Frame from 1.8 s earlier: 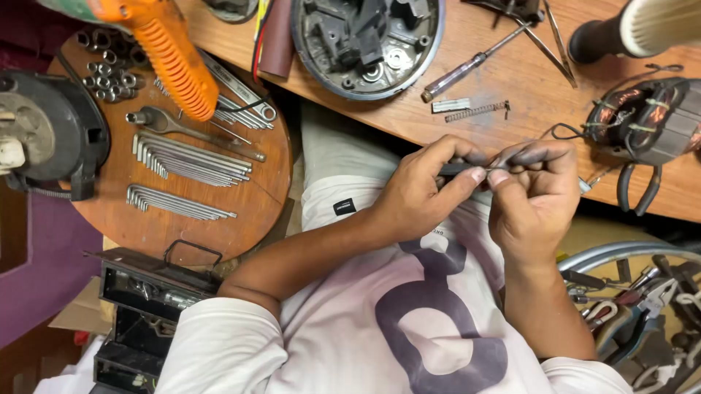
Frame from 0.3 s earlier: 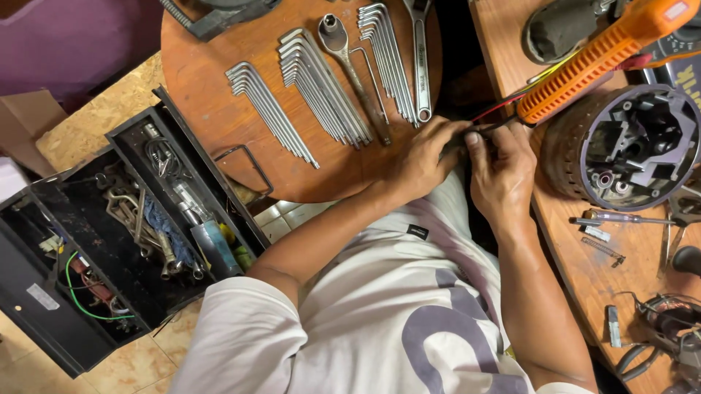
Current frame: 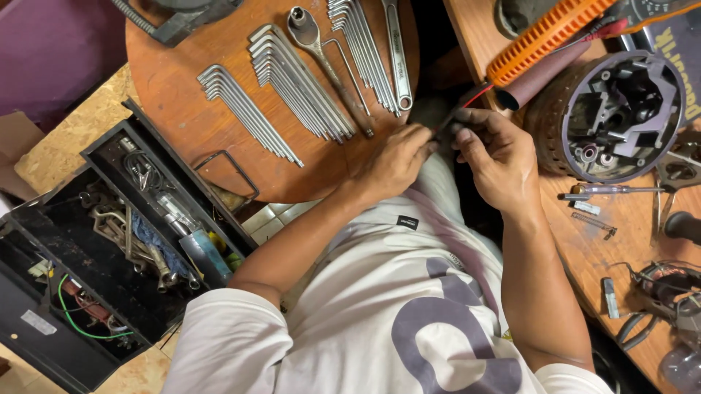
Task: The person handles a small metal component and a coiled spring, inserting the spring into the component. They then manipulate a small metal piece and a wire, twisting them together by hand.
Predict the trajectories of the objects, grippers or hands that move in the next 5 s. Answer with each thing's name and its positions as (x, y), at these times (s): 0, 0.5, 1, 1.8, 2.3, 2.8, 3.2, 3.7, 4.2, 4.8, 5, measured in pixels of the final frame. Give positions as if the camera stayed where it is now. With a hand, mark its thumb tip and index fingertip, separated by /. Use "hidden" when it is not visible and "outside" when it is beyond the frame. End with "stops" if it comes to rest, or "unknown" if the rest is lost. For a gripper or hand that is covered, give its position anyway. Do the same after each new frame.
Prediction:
black power cord with plug: (447, 123) (430, 146) (503, 144) (478, 134) (451, 150) (481, 237) (417, 221) (327, 294) (378, 219) (399, 219) (429, 256)
red and black multimeter leads: (476, 95) (457, 95) (438, 78) (429, 52) stops
left hand: (435, 145)/(433, 147) (425, 120)/(436, 132) (427, 171)/(434, 169) (431, 169)/(432, 140) (437, 174)/(447, 158) (387, 203)/(404, 207) (317, 174)/(340, 158) (171, 292)/(208, 219) (334, 288)/(385, 255) (377, 166)/(393, 153) (397, 202)/(421, 191)
right hand: (461, 131)/(457, 121) (425, 174)/(438, 177) (502, 141)/(483, 148) (463, 146)/(457, 146) (423, 204)/(416, 192) (573, 282)/(552, 277) (487, 252)/(465, 247) (534, 148)/(499, 141) (371, 115)/(360, 107) (399, 164)/(388, 129) (376, 160)/(363, 130)

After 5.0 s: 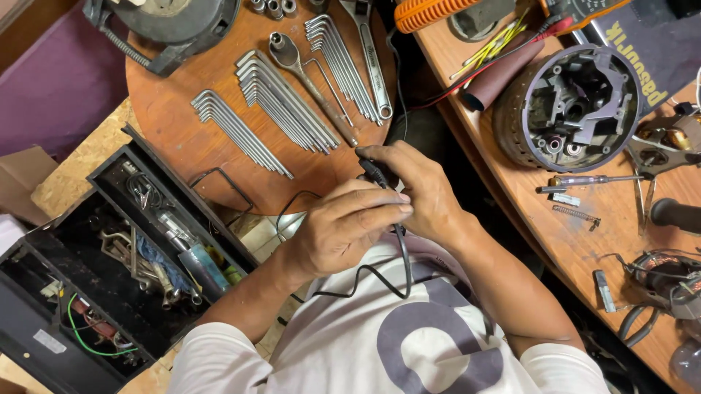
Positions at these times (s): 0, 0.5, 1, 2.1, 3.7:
black power cord with plug: (403, 274) (424, 189) (424, 216) (420, 222) (381, 188)
orange soldering gun: (440, 10) (463, 5) (488, 4) (462, 2) (462, 2)
left hand: (388, 217)/(410, 212) (416, 121)/(418, 124) (440, 31)/(454, 56) (459, 122)/(452, 95) unknown
right hand: (365, 179)/(358, 149) (517, 16)/outside (517, 9)/outside (474, 122)/(487, 92) (261, 32)/(259, 29)

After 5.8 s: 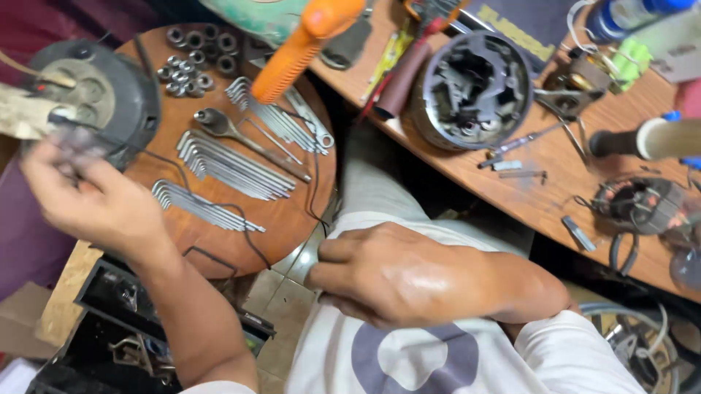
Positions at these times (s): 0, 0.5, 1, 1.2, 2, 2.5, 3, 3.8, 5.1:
dark carbon brush with copper wire: (490, 162) (490, 162) (490, 162) (496, 192) (517, 294) (528, 346) (522, 347) (508, 336) (498, 335)
black power cord with plug: (241, 224) (554, 353) stops
left hand: (88, 164)/(84, 134) (456, 272)/(484, 269) (479, 279)/(484, 261) (477, 267)/(482, 248) (530, 331)/(533, 322) (533, 351)/(532, 346) (533, 353)/(530, 346) (517, 340)/(514, 334) (509, 340)/(505, 334)

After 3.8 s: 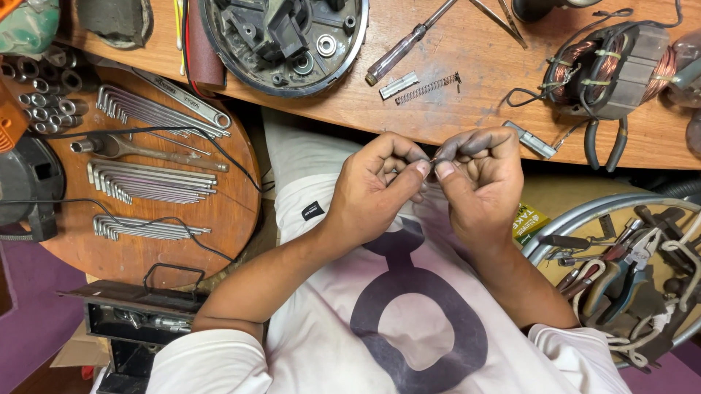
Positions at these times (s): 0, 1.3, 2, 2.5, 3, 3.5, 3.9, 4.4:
dark carbon brush with copper wire: (418, 167) (415, 174) (403, 176) (409, 171) (406, 175) (398, 173) (394, 181) (391, 175)
right hand: (442, 162)/(472, 150) (431, 174)/(461, 161) (447, 166)/(479, 153) (443, 175)/(466, 144) (441, 167)/(472, 159) (436, 171)/(471, 155) (436, 171)/(472, 165) (440, 168)/(478, 151)

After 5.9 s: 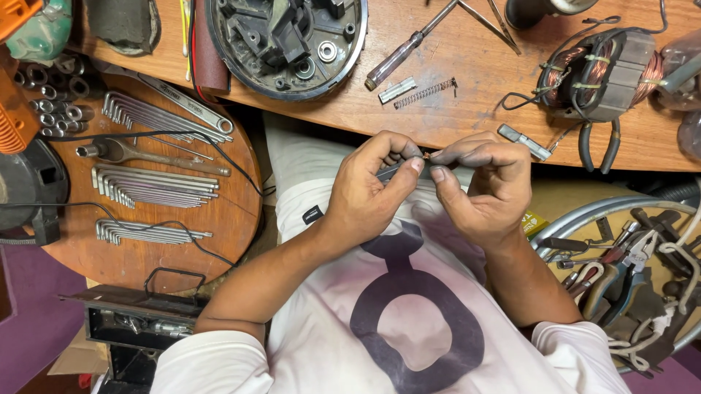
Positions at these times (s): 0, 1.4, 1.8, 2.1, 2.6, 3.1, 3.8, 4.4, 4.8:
dark carbon brush with copper wire: (391, 171) (395, 171) (400, 177) (409, 170) (408, 173) (419, 181) (397, 183) (397, 182) (412, 184)
left hand: (420, 159)/(418, 157) (420, 162)/(419, 158) (426, 171)/(426, 165) (428, 172)/(434, 164) (420, 172)/(425, 172) (415, 164)/(423, 164) (421, 172)/(420, 168) (421, 174)/(417, 169) (425, 187)/(426, 186)
right hand: (436, 170)/(470, 164) (439, 167)/(473, 151) (439, 165)/(475, 150) (437, 166)/(473, 155) (429, 173)/(466, 165) (437, 169)/(479, 167) (436, 167)/(473, 160) (435, 170)/(470, 161) (438, 177)/(472, 167)

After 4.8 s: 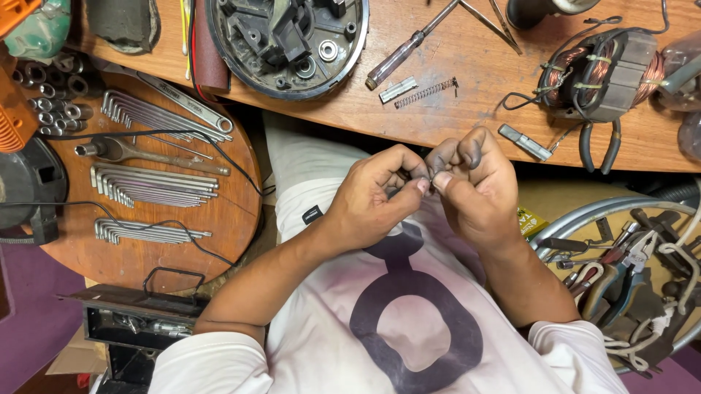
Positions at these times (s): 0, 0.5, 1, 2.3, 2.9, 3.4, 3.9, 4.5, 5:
dark carbon brush with copper wire: (412, 183) (397, 169) (410, 178) (365, 151) (356, 132) (358, 128) (354, 131) (363, 139) (377, 143)
rectangular metal brush holder sleeve: (399, 91) (399, 91) (399, 91) (399, 91) (399, 91) (389, 91) (381, 94) (415, 110) (427, 134)
left hand: (425, 186)/(426, 185) (406, 174)/(410, 172) (418, 181)/(422, 181) (387, 142)/(391, 139) (369, 128)/(372, 120) (368, 129)/(371, 115) (363, 130)/(366, 114) (371, 141)/(369, 130) (386, 145)/(387, 130)
right hand: (437, 176)/(472, 166) (455, 164)/(479, 146) (444, 173)/(464, 153) (429, 131)/(427, 113) (432, 92)/(422, 68) (394, 99)/(391, 72) (390, 99)/(380, 76) (418, 121)/(417, 103) (423, 144)/(423, 127)

